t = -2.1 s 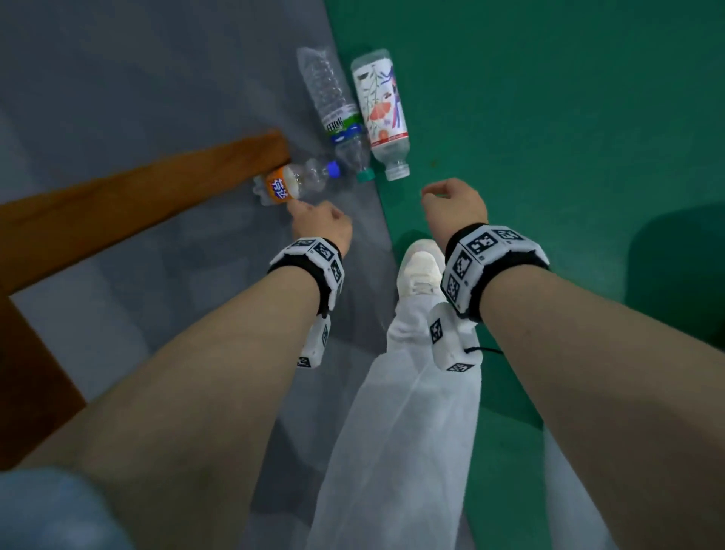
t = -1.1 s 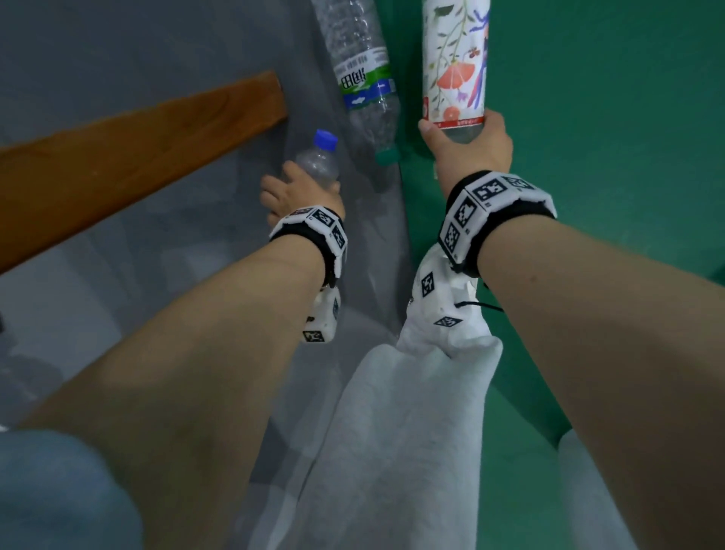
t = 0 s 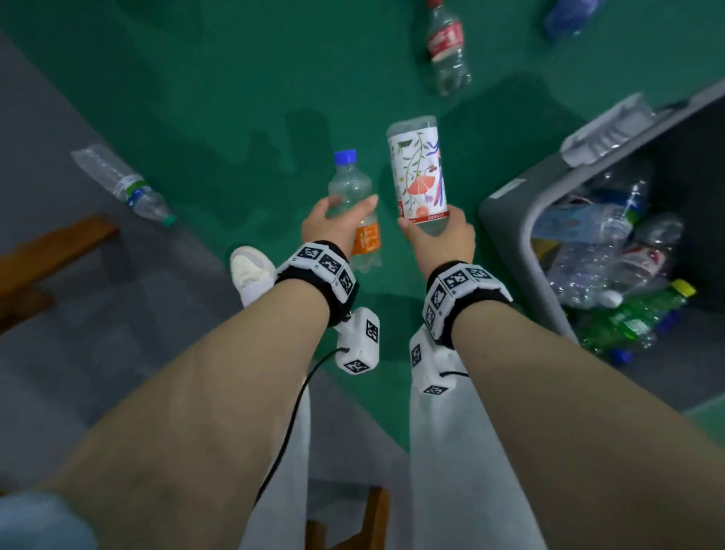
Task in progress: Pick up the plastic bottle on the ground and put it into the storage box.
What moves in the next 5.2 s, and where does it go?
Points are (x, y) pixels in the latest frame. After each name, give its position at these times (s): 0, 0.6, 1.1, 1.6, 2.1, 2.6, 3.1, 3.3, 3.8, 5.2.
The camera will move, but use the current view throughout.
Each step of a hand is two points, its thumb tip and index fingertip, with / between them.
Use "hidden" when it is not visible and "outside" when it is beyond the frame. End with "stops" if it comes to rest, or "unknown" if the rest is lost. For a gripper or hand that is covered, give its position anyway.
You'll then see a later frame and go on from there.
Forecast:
small orange-label Fanta bottle with blue cap: (356, 211) (632, 246) (698, 339) (664, 347) stops
bottle with white floral label: (418, 178) (669, 252) outside (683, 354) (704, 352) (696, 348) stops
clear water bottle with green cap and green-blue label: (125, 184) (125, 184) (125, 184) (125, 184) (125, 184) (125, 184) (125, 184) (125, 184) (125, 184) (248, 105)
left hand: (371, 200)/(345, 200) (681, 248)/(624, 222) outside/(683, 313) (692, 363)/(662, 335) (692, 352)/(669, 343) (671, 309)/(659, 313) (400, 240)/(403, 244) (290, 236)/(300, 241) (152, 224)/(163, 233) (264, 126)/(273, 120)
right hand: (397, 218)/(431, 208) (641, 274)/(625, 276) (702, 355)/(679, 365) (669, 369)/(659, 377) (684, 365)/(675, 363) (676, 317)/(673, 306) (434, 235)/(431, 222) (339, 223)/(340, 213) (215, 215)/(219, 213) (360, 97)/(360, 100)

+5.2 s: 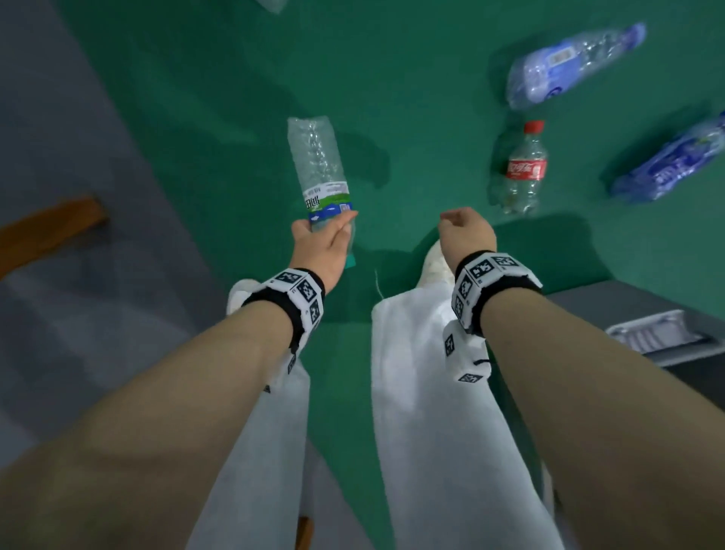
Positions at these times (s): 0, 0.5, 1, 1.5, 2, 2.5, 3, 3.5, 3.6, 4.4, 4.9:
clear water bottle with green cap and green-blue label: (323, 187) (470, 164) (446, 164) (481, 175) (655, 299) (704, 442) (625, 401) (653, 413) (676, 420) hidden hidden
small Coca-Cola bottle with red cap: (526, 170) (526, 170) (553, 172) (587, 227) (663, 367) (701, 487) (644, 446) (667, 450) (690, 452) hidden hidden
clear bottle with lavender label and cap: (570, 65) (570, 65) (570, 65) (570, 65) (570, 65) (570, 65) (570, 65) (570, 65) (570, 65) (570, 65) (579, 48)
blue Mizone drink bottle: (675, 161) (675, 161) (675, 161) (675, 161) (675, 161) (675, 161) (675, 161) (675, 161) (675, 161) (675, 161) (689, 156)
left hand: (340, 226)/(346, 213) (482, 208)/(485, 201) (465, 210)/(465, 203) (497, 237)/(495, 227) (664, 393)/(660, 364) (701, 516)/(701, 495) (635, 463)/(624, 447) (688, 461)/(681, 441) (721, 450)/(714, 430) (649, 143)/(630, 152) (608, 72)/(613, 56)
right hand: (444, 225)/(438, 218) (524, 201)/(519, 189) (527, 193)/(521, 173) (557, 247)/(556, 214) (644, 384)/outside (688, 497)/(723, 490) (636, 460)/(657, 456) (672, 463)/(678, 443) (696, 457)/(699, 438) outside (669, 176)/(683, 187)

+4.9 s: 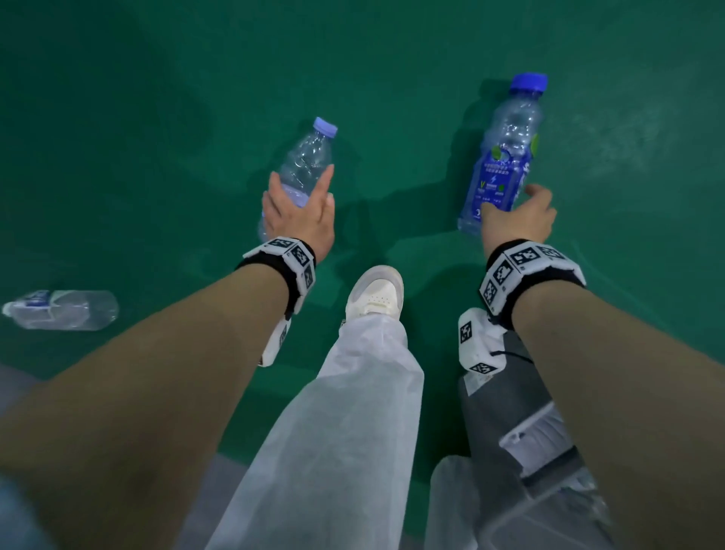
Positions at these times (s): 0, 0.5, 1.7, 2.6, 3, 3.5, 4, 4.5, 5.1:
clear bottle with lavender label and cap: (299, 178) (316, 189) (724, 527) (637, 417) (659, 427) (614, 454) stops
blue Mizone drink bottle: (503, 159) (500, 164) outside (697, 471) (677, 410) stops
left hand: (325, 195)/(326, 168) (340, 209)/(325, 154) outside (705, 462)/(672, 422) (694, 496)/(661, 484) outside (286, 498)/(302, 490) (21, 413)/(61, 398) (55, 299)/(63, 290)
right hand: (487, 207)/(524, 192) (460, 199)/(499, 197) (684, 545)/(706, 525) outside outside outside (351, 509)/(341, 483) (85, 408)/(90, 395) (89, 316)/(74, 321)

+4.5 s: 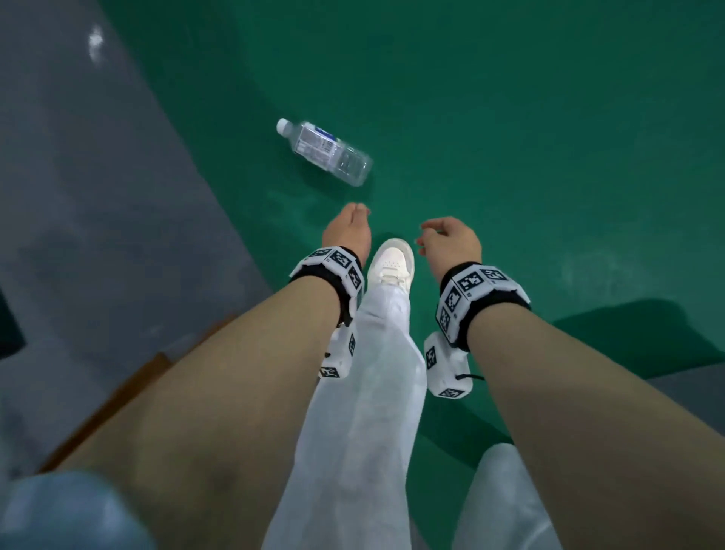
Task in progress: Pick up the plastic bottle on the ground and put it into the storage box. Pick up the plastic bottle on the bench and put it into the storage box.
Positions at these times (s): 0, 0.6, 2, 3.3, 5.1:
clear bottle with white cap and white-blue label: (325, 152) (320, 147) outside outside hidden
left hand: (362, 210)/(372, 219) (357, 141)/(347, 138) outside outside outside
right hand: (430, 235)/(420, 229) (387, 170)/(378, 167) outside outside outside

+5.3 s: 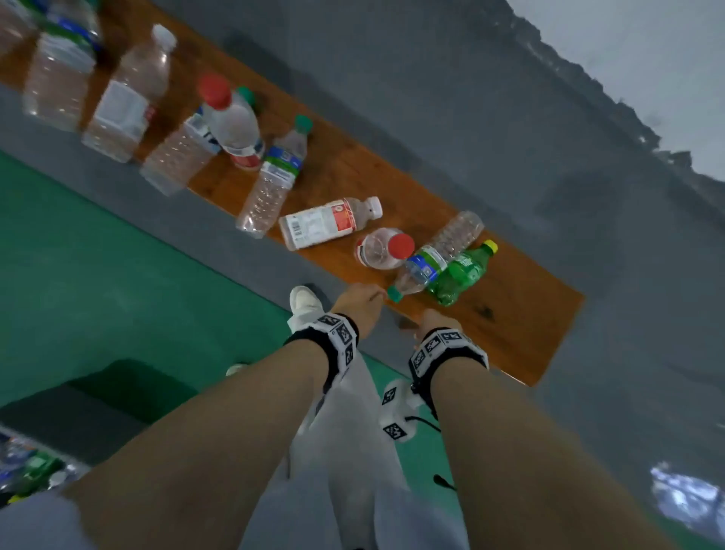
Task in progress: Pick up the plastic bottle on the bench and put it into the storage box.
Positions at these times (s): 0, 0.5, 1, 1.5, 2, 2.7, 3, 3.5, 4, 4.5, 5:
clear water bottle with green cap and green-blue label: (437, 254) (437, 254) (453, 261) (443, 318) (273, 357) (64, 520) (33, 543) outside outside (8, 526) (13, 525)
small green Sprite bottle with yellow cap: (462, 272) (462, 272) (472, 290) (459, 351) (302, 379) (54, 517) (19, 539) outside (21, 537) outside outside
left hand: (376, 291)/(383, 295) (430, 281)/(440, 259) (438, 298)/(428, 258) (424, 376)/(408, 321) (278, 419)/(254, 391) (91, 537)/(77, 546) outside outside outside outside (24, 517)/(27, 509)
right hand: (415, 323)/(418, 324) (466, 272)/(480, 305) (456, 288)/(458, 303) (429, 362)/(444, 361) (283, 410)/(300, 398) (65, 548)/(82, 506) outside/(43, 534) outside/(17, 538) outside/(25, 525) (33, 549)/(37, 532) (42, 510)/(44, 502)

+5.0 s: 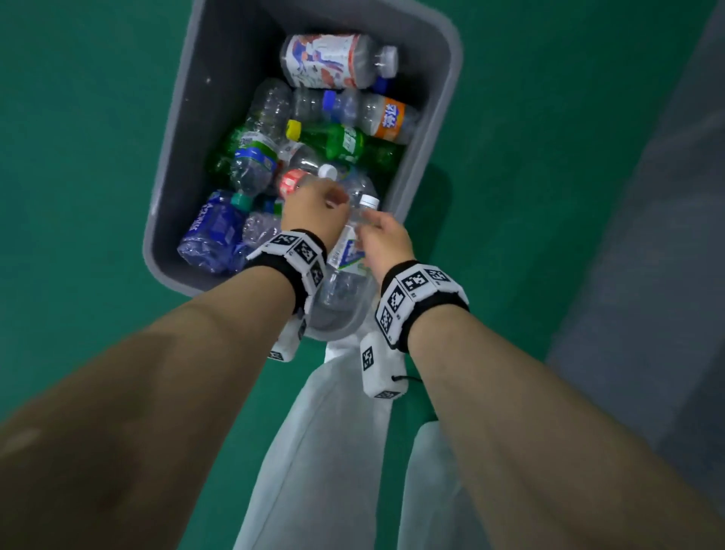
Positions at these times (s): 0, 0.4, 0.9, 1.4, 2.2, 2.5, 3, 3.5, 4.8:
white-capped bottle with white and red label: outside outside outside outside outside outside outside (391, 165) (355, 121)
tall Nongfu Spring bottle with red cap: outside outside outside outside outside outside outside (458, 173) (399, 131)
left hand: (338, 203)/(342, 197) (568, 307)/(576, 298) outside outside outside outside outside/(718, 279) (410, 194)/(365, 161) (390, 158)/(389, 147)
right hand: (355, 228)/(351, 215) (570, 327)/(555, 305) outside outside outside outside outside (415, 202)/(448, 188) (427, 174)/(425, 162)

